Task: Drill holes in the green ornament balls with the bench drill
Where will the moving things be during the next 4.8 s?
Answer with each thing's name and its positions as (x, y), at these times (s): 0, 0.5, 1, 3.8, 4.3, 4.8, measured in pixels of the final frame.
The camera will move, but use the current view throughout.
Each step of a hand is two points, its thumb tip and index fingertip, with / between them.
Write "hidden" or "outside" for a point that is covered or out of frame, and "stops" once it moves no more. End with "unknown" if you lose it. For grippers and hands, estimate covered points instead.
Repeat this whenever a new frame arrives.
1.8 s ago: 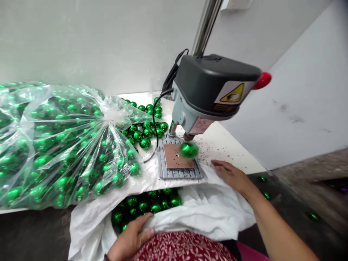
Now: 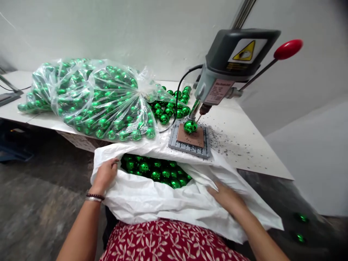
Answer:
white woven sack: (169, 192) (170, 188) (169, 193) hidden (168, 185) (172, 178)
left hand: (115, 162)/(119, 159) (122, 168)/(125, 164) (108, 165)/(113, 161) unknown

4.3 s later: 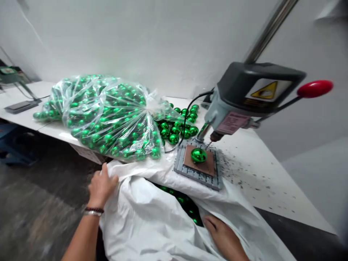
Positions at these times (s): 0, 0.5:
white woven sack: (171, 217) (176, 209)
left hand: (115, 175)/(111, 165) (129, 183)/(131, 178)
right hand: (205, 218)/(201, 219) (172, 222)/(164, 218)

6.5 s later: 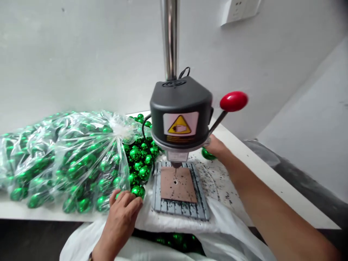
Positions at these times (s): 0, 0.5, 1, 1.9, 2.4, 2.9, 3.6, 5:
green ornament ball: hidden (144, 196) (146, 196) (167, 176) (173, 178) (170, 175) (175, 178) (176, 179)
left hand: (138, 199)/(142, 203) (135, 224)/(136, 237) (148, 206)/(142, 186) (171, 175)/(167, 173) (178, 186)/(175, 172) (173, 175)/(171, 172) (180, 186)/(178, 173) (180, 187)/(179, 172)

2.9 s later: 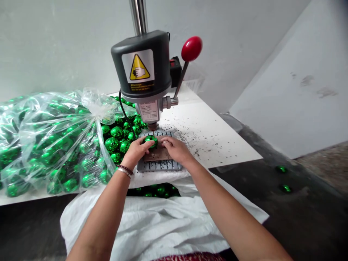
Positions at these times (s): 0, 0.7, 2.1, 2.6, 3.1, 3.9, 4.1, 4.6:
drill lever with red knob: (191, 49) (191, 49) (191, 49) (191, 49) (189, 53) (185, 55) (187, 61) (194, 81)
left hand: (154, 141)/(153, 141) (160, 149)/(158, 140) stops
right hand: (164, 141)/(159, 140) (158, 141)/(155, 137) (205, 16)/(197, 39) unknown

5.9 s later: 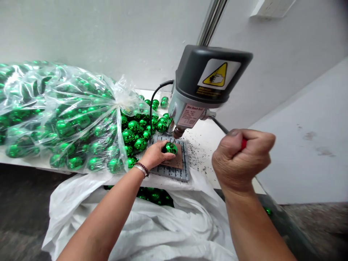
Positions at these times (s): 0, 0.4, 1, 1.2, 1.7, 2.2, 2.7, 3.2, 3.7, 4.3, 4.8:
drill lever with red knob: (242, 144) (231, 150) (268, 108) (268, 109) (271, 110) hidden hidden (266, 118) (265, 119) (260, 119) (260, 119)
green ornament ball: (171, 149) (171, 149) (167, 156) (165, 169) (157, 185) (141, 178) (142, 182) (144, 202) hidden hidden hidden
green ornament ball: hidden hidden hidden hidden hidden hidden hidden (139, 146) (144, 146) (157, 151) (158, 147)
left hand: (174, 156)/(173, 146) (174, 156)/(172, 145) (171, 165)/(169, 153) (168, 180)/(167, 164) (160, 197)/(157, 173) (145, 189)/(139, 165) (145, 197)/(142, 168) (139, 162)/(140, 150) (143, 154)/(143, 142) (160, 152)/(158, 145) (162, 144)/(157, 145)
right hand: (231, 135)/(232, 138) (224, 143)/(224, 144) (257, 97)/(252, 109) (254, 97)/(248, 108) (263, 91)/(246, 106) unknown

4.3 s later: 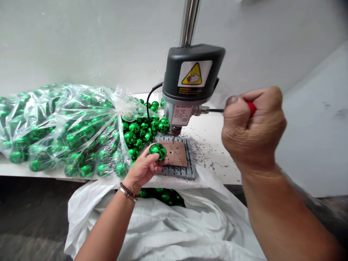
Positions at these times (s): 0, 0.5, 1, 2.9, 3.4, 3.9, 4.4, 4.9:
drill lever with red knob: (249, 109) (249, 109) (249, 108) (245, 107) (248, 109) (251, 110) (250, 119) (236, 136)
green ornament ball: (158, 152) (159, 148) (163, 146) (171, 148) (172, 149) stops
left hand: (160, 153)/(158, 147) (162, 145)/(159, 147) (169, 149)/(162, 141) (175, 153)/(169, 143) (175, 156)/(169, 143) stops
right hand: (234, 99)/(232, 107) (233, 98)/(232, 107) (235, 97)/(233, 107) (232, 95)/(232, 104) (232, 99)/(238, 108) (227, 105)/(237, 111) (226, 113)/(238, 118) (218, 129)/(226, 133)

